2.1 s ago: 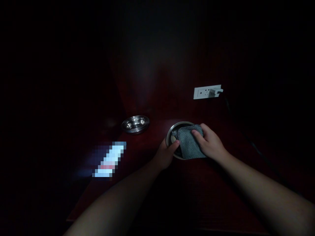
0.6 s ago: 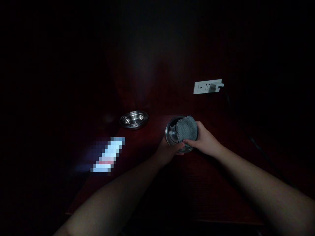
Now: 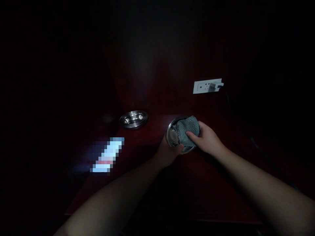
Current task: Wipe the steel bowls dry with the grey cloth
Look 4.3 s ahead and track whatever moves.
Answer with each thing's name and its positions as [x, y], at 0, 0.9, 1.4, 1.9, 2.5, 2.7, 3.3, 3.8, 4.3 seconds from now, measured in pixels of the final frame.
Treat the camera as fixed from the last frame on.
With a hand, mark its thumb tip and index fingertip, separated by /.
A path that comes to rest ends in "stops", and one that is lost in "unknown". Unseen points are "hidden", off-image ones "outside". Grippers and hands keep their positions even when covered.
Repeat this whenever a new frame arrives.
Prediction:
steel bowl: [181, 135] [182, 138] [182, 138] [186, 140] [186, 143] [186, 142] [182, 139] stops
left hand: [188, 145]/[182, 128] [180, 136]/[181, 132] [181, 139]/[181, 132] [184, 142]/[183, 131] [181, 145]/[183, 135] [181, 144]/[182, 134] [176, 140]/[177, 130] [182, 142]/[180, 129] [177, 143]/[180, 130]
right hand: [187, 132]/[189, 128] [188, 130]/[193, 130] [189, 128]/[195, 130] [192, 127]/[192, 125] [191, 129]/[194, 128] [189, 129]/[197, 129] [191, 127]/[198, 134] [192, 127]/[199, 134] [194, 130]/[199, 130]

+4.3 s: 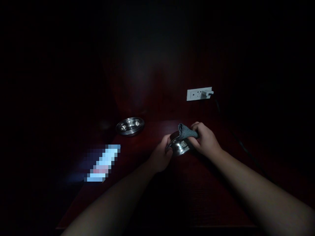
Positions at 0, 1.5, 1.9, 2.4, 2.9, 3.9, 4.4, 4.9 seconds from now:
steel bowl: [180, 144] [182, 136] [171, 140] [172, 140] [171, 142] [171, 137] [174, 142] [179, 155]
grey cloth: [187, 132] [199, 134] [188, 139] [189, 141] [188, 144] [187, 139] [190, 142] [191, 149]
left hand: [173, 148]/[175, 135] [164, 137]/[171, 137] [157, 133]/[172, 131] [157, 132]/[172, 130] [157, 131]/[171, 130] [155, 132]/[163, 135] [157, 130]/[163, 139] [168, 137]/[169, 148]
right hand: [188, 135]/[193, 135] [192, 132]/[197, 135] [182, 143]/[186, 137] [184, 132]/[184, 129] [183, 139]/[182, 140] [187, 134]/[184, 140] [188, 130]/[186, 139] [181, 135]/[184, 146]

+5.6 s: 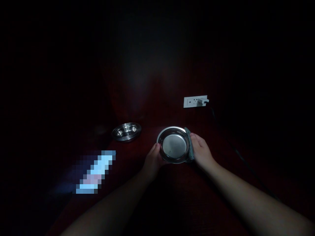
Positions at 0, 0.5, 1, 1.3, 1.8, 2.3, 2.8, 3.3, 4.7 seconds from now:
steel bowl: [174, 145] [174, 148] [176, 158] [178, 164] [178, 166] [177, 166] [176, 147] [175, 145] [175, 153]
grey cloth: [190, 145] [191, 148] [191, 155] [190, 156] [189, 157] [189, 157] [193, 145] [191, 145] [191, 152]
left hand: [160, 142]/[166, 141] [157, 140]/[164, 147] [161, 142]/[165, 152] [166, 145]/[168, 156] [168, 147]/[169, 159] [167, 147]/[168, 158] [160, 141]/[163, 146] [160, 141]/[167, 142] [161, 142]/[166, 148]
right hand: [189, 133]/[186, 143] [187, 134]/[185, 144] [181, 139]/[182, 150] [179, 142]/[181, 153] [178, 145]/[182, 156] [178, 145]/[182, 156] [189, 132]/[187, 141] [190, 133]/[188, 142] [184, 136]/[182, 147]

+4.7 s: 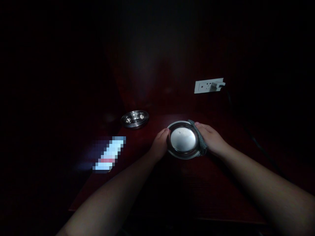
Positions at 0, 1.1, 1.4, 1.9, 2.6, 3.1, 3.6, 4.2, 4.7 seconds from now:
steel bowl: [184, 140] [185, 144] [185, 144] [185, 144] [183, 140] [185, 130] [182, 133] [184, 142] [185, 148]
grey cloth: [201, 139] [199, 140] [199, 140] [199, 140] [199, 138] [201, 131] [200, 134] [201, 140] [201, 143]
left hand: [169, 128]/[174, 135] [184, 141]/[178, 134] [183, 143]/[178, 135] [183, 140]/[178, 135] [170, 128]/[172, 136] [176, 133]/[175, 129] [173, 130]/[175, 129] [178, 134]/[177, 133] [182, 138]/[179, 139]
right hand: [194, 123]/[191, 133] [190, 125]/[190, 137] [190, 125]/[190, 136] [190, 126]/[191, 136] [193, 122]/[192, 133] [203, 117]/[198, 128] [198, 119]/[196, 130] [193, 123]/[190, 134] [189, 127]/[188, 138]

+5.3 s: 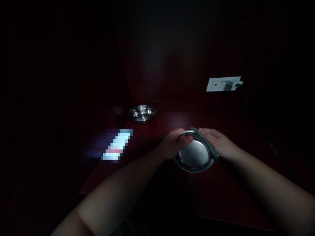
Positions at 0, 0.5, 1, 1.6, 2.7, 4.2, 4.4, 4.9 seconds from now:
steel bowl: [194, 151] [194, 151] [191, 148] [194, 131] [193, 138] [197, 128] [192, 130] [192, 132]
grey cloth: [210, 146] [208, 145] [210, 145] [213, 133] [212, 138] [217, 131] [211, 134] [211, 135]
left hand: [192, 137]/[190, 141] [190, 134]/[188, 138] [175, 123]/[181, 129] [181, 126]/[186, 127] [186, 130]/[185, 131] [187, 131]/[186, 132] [181, 127]/[182, 128] [181, 125]/[184, 127]
right hand: [197, 129]/[196, 140] [196, 129]/[196, 141] [199, 127]/[196, 139] [215, 117]/[208, 127] [206, 120]/[199, 130] [219, 115]/[210, 123] [212, 118]/[205, 127] [210, 119]/[205, 128]

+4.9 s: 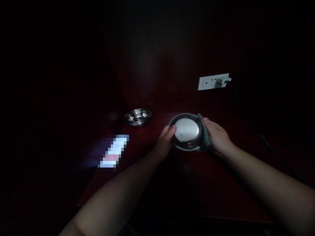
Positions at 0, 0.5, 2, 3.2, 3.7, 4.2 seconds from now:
grey cloth: [205, 133] [207, 137] [205, 133] [206, 145] [206, 143] [206, 142]
left hand: [175, 125]/[179, 127] [179, 127]/[180, 130] [178, 128]/[180, 130] [179, 128]/[180, 131] [182, 129]/[180, 130] [183, 130]/[180, 132]
right hand: [202, 117]/[198, 126] [198, 119]/[195, 127] [203, 117]/[198, 125] [197, 120]/[192, 126] [198, 119]/[196, 128] [198, 118]/[200, 127]

